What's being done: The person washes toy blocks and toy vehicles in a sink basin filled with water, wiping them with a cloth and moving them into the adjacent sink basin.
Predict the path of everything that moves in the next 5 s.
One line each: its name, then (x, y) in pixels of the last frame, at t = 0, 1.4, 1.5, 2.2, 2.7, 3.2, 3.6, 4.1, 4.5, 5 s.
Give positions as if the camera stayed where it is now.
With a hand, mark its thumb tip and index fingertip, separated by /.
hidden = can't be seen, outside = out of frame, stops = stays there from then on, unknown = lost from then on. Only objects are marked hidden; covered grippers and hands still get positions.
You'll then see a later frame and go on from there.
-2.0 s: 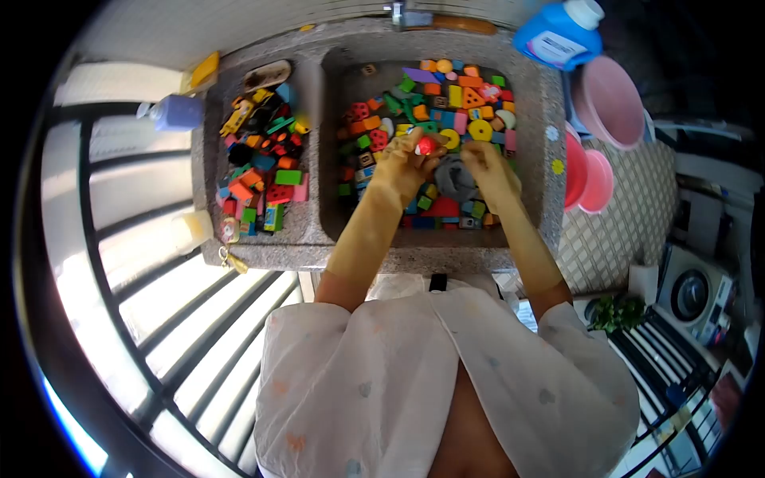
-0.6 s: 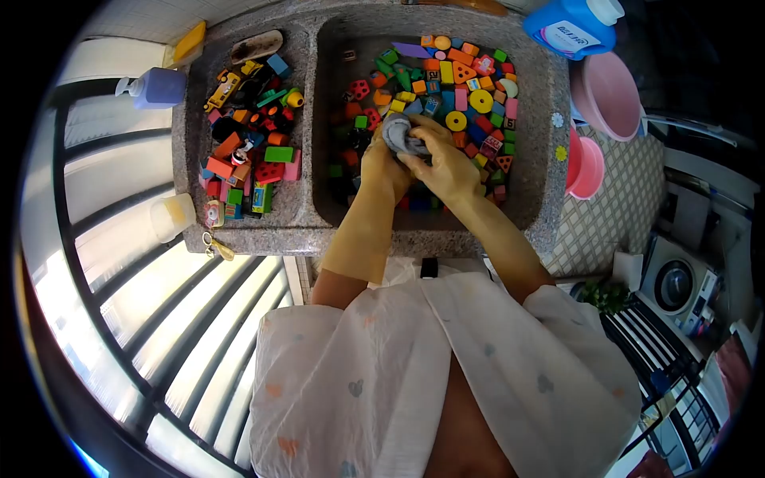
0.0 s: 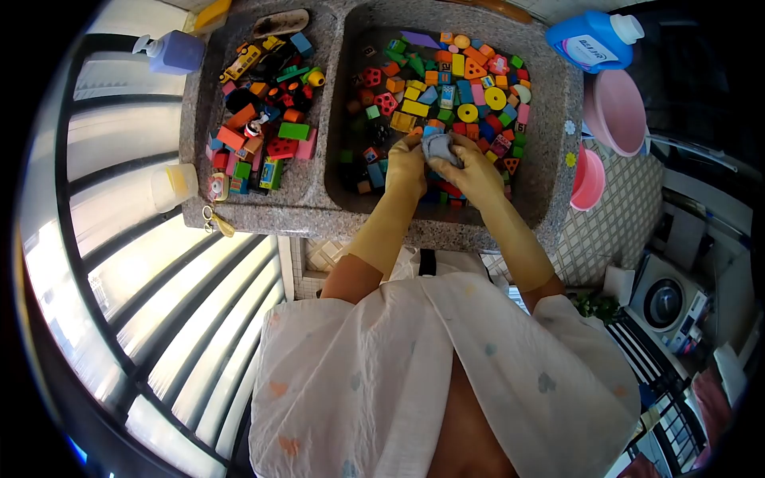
grey-purple cloth: (439, 147) (498, 150) (493, 154) (460, 136) (443, 179) (446, 157) (419, 130) (463, 140) (463, 140) hidden
blue and red toy block: (432, 127) (246, 87) stops
black round toy: hidden hidden (404, 145) (389, 115) (232, 110) stops
toy sandwich wedge: hidden (416, 181) (416, 181) (416, 181) (434, 157) (421, 121) (380, 92) (224, 118) (218, 131) (215, 132)
left hand: (427, 140)/(423, 133) (396, 145)/(386, 138) (413, 148)/(402, 138) (394, 112)/(389, 116) (242, 117)/(219, 110) (428, 123)/(423, 113) (375, 75)/(373, 71) (241, 118)/(215, 106) (235, 146)/(212, 134) (336, 112)/(336, 96)
right hand: (435, 161)/(444, 147) (493, 161)/(510, 143) (494, 162)/(508, 136) (458, 115)/(470, 104) (436, 151)/(440, 144) (445, 116)/(424, 109) (396, 91)/(396, 76) (383, 174)/(382, 168) (387, 176)/(388, 172) (410, 106)/(406, 97)

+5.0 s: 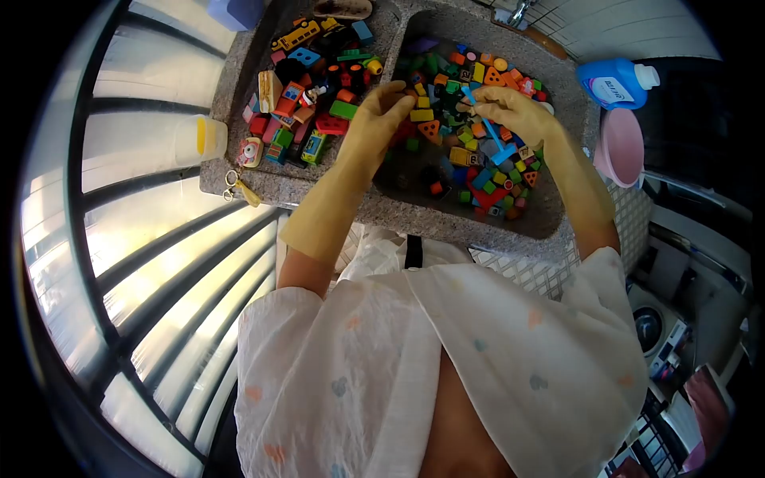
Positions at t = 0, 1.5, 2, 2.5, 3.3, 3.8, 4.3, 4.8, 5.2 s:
grey-purple cloth: hidden hidden hidden (491, 147) (532, 167) (525, 132) (486, 113) (523, 119) (508, 120)
blue toy stick: (490, 129) hidden (464, 176) (464, 176) hidden hidden hidden hidden hidden
yellow toy car: hidden (459, 89) (353, 99) (270, 121) (258, 127) stops
orange triangle and blue block bunch: hidden hidden hidden hidden hidden (470, 137) (476, 132) (468, 128) (460, 120)
left hand: (410, 98)/(405, 86) (462, 126)/(451, 76) (327, 94)/(300, 69) (282, 129)/(251, 110) (453, 176)/(457, 156) (496, 131)/(492, 113) (480, 141)/(478, 118) (464, 114)/(471, 123) (468, 115)/(471, 115)
right hand: (475, 109)/(467, 101) (473, 107)/(466, 79) (466, 76)/(450, 65) (488, 147)/(495, 138) (543, 167)/(538, 155) (518, 126)/(516, 115) (485, 103)/(481, 113) (530, 110)/(522, 103) (502, 124)/(507, 107)

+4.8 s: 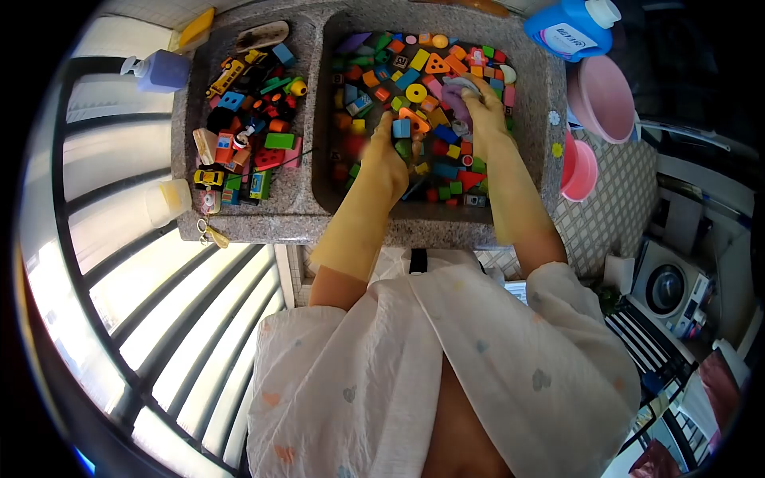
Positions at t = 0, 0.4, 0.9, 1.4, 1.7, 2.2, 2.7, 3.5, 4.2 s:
grey-purple cloth: (459, 100) (423, 113) (417, 125) (455, 117) (425, 118) (432, 104) (485, 166) (480, 146) (448, 87)
orange triangle and blue block bunch: (409, 123) (400, 116) (403, 127) (425, 130) (404, 130) (419, 142) (229, 76) (235, 71) hidden
left hand: (390, 113)/(402, 121) (397, 113)/(405, 111) (403, 131)/(405, 131) (433, 138)/(430, 131) (413, 137)/(414, 128) (406, 146)/(411, 142) (229, 101)/(221, 86) (404, 111)/(398, 109) (418, 125)/(401, 108)
right hand: (467, 88)/(460, 82) (421, 117)/(430, 94) (417, 127)/(424, 110) (447, 103)/(457, 112) (423, 127)/(435, 106) (424, 104)/(445, 95) (486, 140)/(485, 143) (481, 139)/(478, 131) (446, 68)/(448, 68)

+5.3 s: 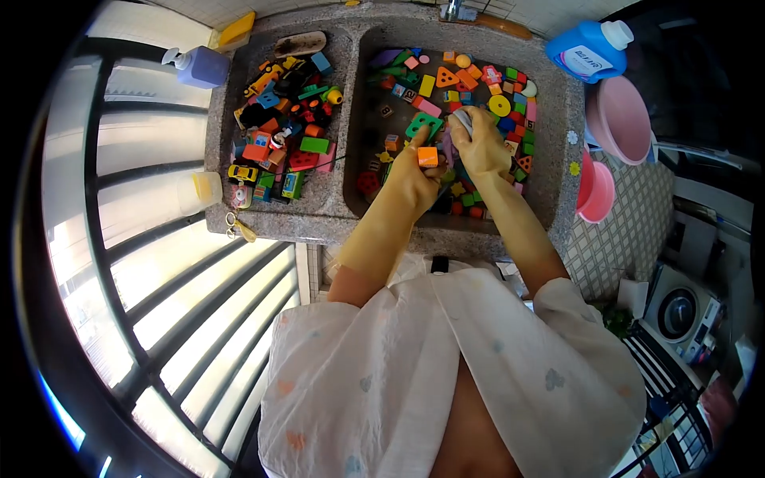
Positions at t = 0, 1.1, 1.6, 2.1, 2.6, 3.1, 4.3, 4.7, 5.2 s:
grey-purple cloth: (454, 134) (505, 173) (514, 181) (477, 133) (464, 138) (449, 134) (477, 159) (431, 123) (484, 161)
green plate and orange cube bunch: (424, 137) hidden (294, 93) stops
pink block: hidden hidden hidden (452, 132) (445, 131) (424, 125) (245, 117) stops
orange block: hidden hidden hidden (442, 158) (431, 168) (427, 171) (270, 145) (405, 127) (306, 119)
left hand: (419, 140)/(426, 128) (316, 67)/(302, 44) (439, 137)/(434, 124) (449, 130)/(451, 127) (437, 141)/(445, 147) (434, 144)/(443, 146) (246, 132)/(253, 127) (418, 132)/(421, 114) (321, 126)/(307, 118)
right hand: (453, 122)/(465, 111) (508, 151)/(512, 155) (514, 166)/(517, 165) (465, 130)/(463, 120) (459, 109)/(454, 115) (427, 148)/(441, 126) (483, 139)/(484, 133) (429, 136)/(435, 102) (481, 151)/(484, 142)

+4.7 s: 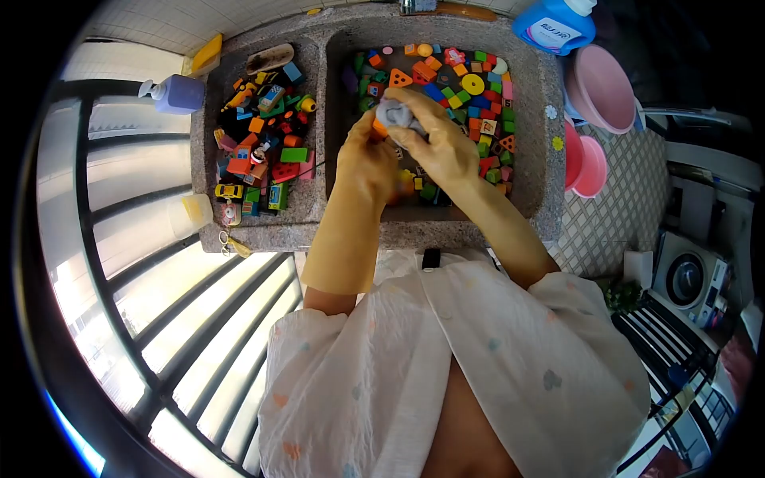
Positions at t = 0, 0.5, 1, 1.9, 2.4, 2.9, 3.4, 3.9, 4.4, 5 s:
grey-purple cloth: (396, 116) (462, 148) (515, 168) (441, 119) (475, 111) (447, 141) (431, 162) (418, 168) (440, 160) (451, 159)
orange block: (380, 125) (283, 131) (307, 138) stops
bunch of small colorful blocks: hidden hidden hidden hidden (428, 133) (422, 121) (412, 125) (387, 131) (345, 135) (285, 144)
left hand: (390, 128)/(391, 110) (294, 135)/(281, 130) (434, 127)/(420, 96) (436, 120)/(447, 119) (407, 114)/(427, 114) (433, 135)/(407, 100) (385, 113)/(404, 103) (375, 116)/(376, 118) (316, 125)/(318, 126) (233, 124)/(212, 119)
right hand: (396, 129)/(396, 95) (457, 138)/(461, 129) (521, 158)/(521, 151) (440, 120)/(448, 111) (482, 85)/(473, 90) (424, 127)/(436, 125) (413, 129)/(424, 143) (401, 151)/(414, 140) (445, 112)/(429, 125) (457, 119)/(444, 130)

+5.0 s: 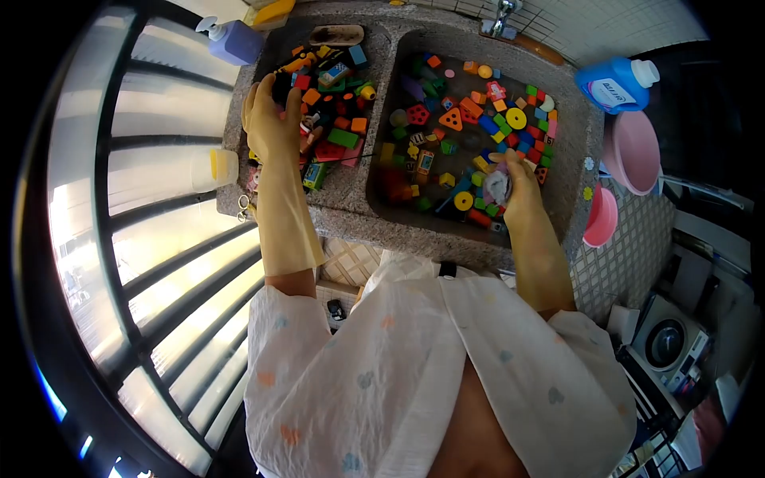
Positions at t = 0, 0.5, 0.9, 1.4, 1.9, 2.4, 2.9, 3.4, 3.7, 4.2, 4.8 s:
grey-purple cloth: (497, 185) (529, 199) (525, 196) (485, 134) (495, 161) (513, 140) (455, 151) (507, 193) (524, 195) (537, 206) (508, 147)
bunch of small colorful blocks: (340, 125) (291, 123) stops
green toy truck: hidden hidden (454, 119) (451, 129) (473, 132) (448, 123) (432, 114) (320, 116) (324, 127) (317, 140) (317, 140)
small toy bus and green block: hidden hidden hidden hidden hidden hidden hidden (428, 179) (428, 179) (447, 166) (470, 152)
left hand: (297, 88)/(275, 76) (435, 94)/(446, 79) (454, 129)/(455, 108) (470, 151)/(474, 112) (498, 156)/(488, 121) (459, 117)/(465, 107) (464, 162)/(435, 114) (325, 127)/(303, 109) (325, 135)/(318, 115) (445, 201)/(447, 169) (482, 166)/(483, 151)
right hand: (514, 150)/(497, 156) (548, 182)/(535, 180) (534, 185)/(534, 177) (475, 122)/(481, 116) (494, 128)/(470, 130) (542, 124)/(530, 111) (465, 166)/(456, 144) (508, 199)/(514, 182) (522, 195)/(528, 181) (546, 201)/(547, 191) (498, 158)/(504, 129)

